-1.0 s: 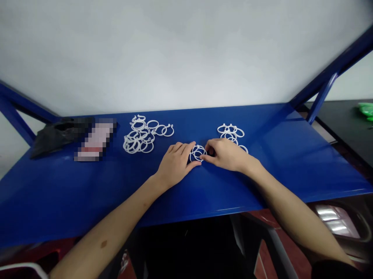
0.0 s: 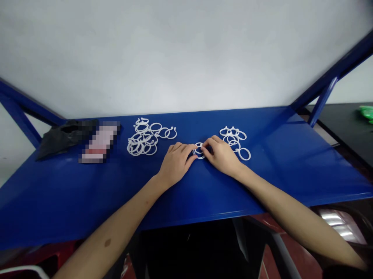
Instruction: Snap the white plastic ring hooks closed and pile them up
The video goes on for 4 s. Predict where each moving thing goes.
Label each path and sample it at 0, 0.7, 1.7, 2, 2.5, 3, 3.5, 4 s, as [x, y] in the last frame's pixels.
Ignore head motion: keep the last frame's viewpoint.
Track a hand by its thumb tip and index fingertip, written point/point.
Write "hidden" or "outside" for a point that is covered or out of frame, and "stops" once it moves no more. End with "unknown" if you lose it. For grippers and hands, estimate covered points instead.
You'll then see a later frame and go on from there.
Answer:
bunch of white plastic ring hooks: [199, 151] [198, 151] [195, 152] [194, 151] [192, 153] [185, 140] [163, 134] [163, 134]
bunch of white plastic ring hooks: [232, 134] [232, 134] [232, 134] [232, 134] [232, 134] [232, 134] [228, 134] [220, 139]
left hand: [196, 155]/[197, 149] [197, 159]/[197, 153] [195, 157]/[193, 158] [193, 155]/[190, 156] [193, 158]/[187, 162] [185, 147]/[185, 148] [167, 140]/[165, 138] [159, 139]/[164, 136]
right hand: [203, 147]/[204, 149] [202, 147]/[203, 149] [199, 154]/[196, 153] [197, 157]/[196, 158] [197, 157]/[199, 161] [198, 150]/[192, 139] [231, 130]/[230, 127] [222, 137]/[220, 133]

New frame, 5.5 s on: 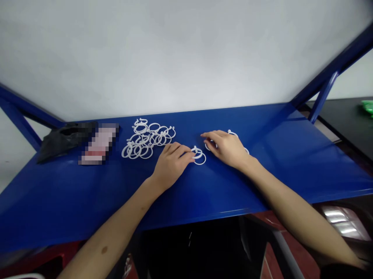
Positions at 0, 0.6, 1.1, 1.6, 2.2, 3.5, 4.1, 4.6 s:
bunch of white plastic ring hooks: [198, 156] [194, 152] [193, 150] [193, 150] [191, 150] [161, 132] hidden hidden
bunch of white plastic ring hooks: hidden hidden [230, 141] [230, 141] [230, 141] [228, 143] [211, 146] [201, 154]
left hand: [195, 158]/[194, 155] [192, 157]/[193, 157] [191, 157]/[189, 145] [190, 157]/[195, 148] [190, 154]/[189, 156] [163, 136]/[166, 136] [186, 149]/[187, 148] [203, 168]/[198, 150]
right hand: [206, 141]/[202, 137] [213, 149]/[213, 146] [198, 156]/[195, 155] [195, 157]/[197, 158] [194, 156]/[196, 159] [220, 134]/[223, 124] [209, 142]/[216, 141] [201, 151]/[204, 149]

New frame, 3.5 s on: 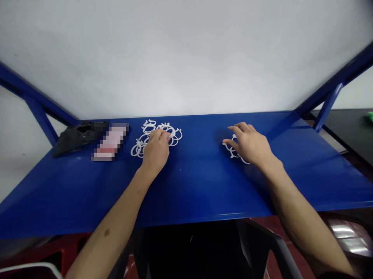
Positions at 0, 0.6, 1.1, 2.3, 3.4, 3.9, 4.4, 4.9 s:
bunch of white plastic ring hooks: [233, 147] [216, 149] [206, 156] [198, 157] [197, 154] [197, 151] [185, 138] [159, 136]
white plastic ring hook: [245, 160] [245, 160] [245, 160] [245, 160] [245, 160] [245, 160] [238, 158] [233, 157]
left hand: [170, 138]/[172, 138] [191, 151]/[192, 150] [207, 170]/[203, 152] [192, 154]/[194, 154] [195, 159]/[194, 166] [199, 155]/[193, 161] [184, 144]/[185, 145] [160, 133]/[155, 130]
right hand: [225, 139]/[228, 129] [214, 146]/[220, 145] [206, 154]/[208, 152] [204, 161]/[203, 164] [197, 164]/[201, 162] [200, 157]/[202, 160] [209, 148]/[205, 140] [229, 154]/[225, 149]

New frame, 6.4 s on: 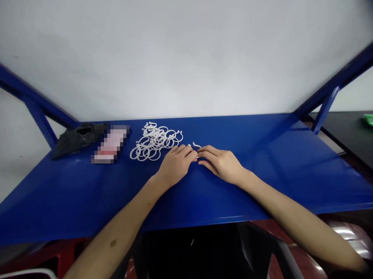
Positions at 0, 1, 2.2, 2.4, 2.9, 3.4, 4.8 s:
white plastic ring hook: hidden [175, 144] [176, 144] [176, 144] [189, 148] [200, 154] [199, 153]
left hand: [195, 156]/[193, 158] [196, 164]/[200, 160] [187, 152]/[188, 149] [183, 151]/[181, 151] [189, 153]/[187, 156] [199, 161]/[197, 163] [197, 155]/[199, 151]
right hand: [200, 162]/[197, 158] [204, 160]/[202, 147] [204, 160]/[203, 147] [204, 160]/[203, 147] [205, 156]/[203, 146] [204, 153]/[203, 150] [204, 153]/[202, 154]

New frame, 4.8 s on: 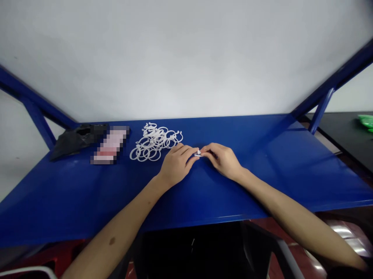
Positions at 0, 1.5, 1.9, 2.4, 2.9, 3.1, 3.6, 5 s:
white plastic ring hook: [198, 153] [231, 142] stops
white plastic ring hook: hidden [196, 157] [198, 157] [197, 164] [207, 153] [226, 139] hidden [227, 138]
white plastic ring hook: hidden [184, 147] [184, 147] [184, 147] [184, 147] [184, 147] [189, 150] [196, 159]
left hand: [196, 156]/[198, 152] [200, 163]/[194, 164] [194, 156]/[193, 158] [194, 161]/[193, 168] [194, 157]/[190, 156] [187, 153]/[185, 151] [187, 155]/[188, 156] [191, 155]/[192, 159]
right hand: [203, 153]/[201, 154] [200, 158]/[201, 157] [202, 157]/[201, 156] [203, 163]/[201, 168] [207, 148]/[206, 148] [228, 135]/[228, 136] [216, 141]/[215, 139] [202, 161]/[194, 164]

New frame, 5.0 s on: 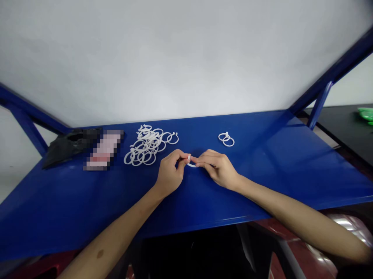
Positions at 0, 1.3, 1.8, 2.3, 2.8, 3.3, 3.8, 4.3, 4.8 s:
white plastic ring hook: [192, 161] [228, 140] stops
white plastic ring hook: [173, 139] [192, 154] [194, 159] [195, 159] [192, 158] [194, 162] [229, 134] stops
white plastic ring hook: [167, 137] [167, 137] [167, 137] [167, 137] [167, 137] [167, 137] [168, 138] [177, 145] [198, 149]
left hand: [187, 157]/[189, 161] [194, 160]/[193, 163] [191, 156]/[191, 155] [193, 154]/[193, 159] [190, 152]/[190, 158] [191, 156]/[191, 161] [175, 147]/[174, 142] [178, 148]/[179, 150] [191, 155]/[191, 152]
right hand: [199, 163]/[191, 166] [197, 157]/[195, 147] [199, 158]/[195, 157] [199, 157]/[196, 155] [199, 158]/[194, 153] [198, 161]/[193, 161] [232, 131]/[230, 131] [231, 127]/[229, 128] [203, 149]/[200, 142]

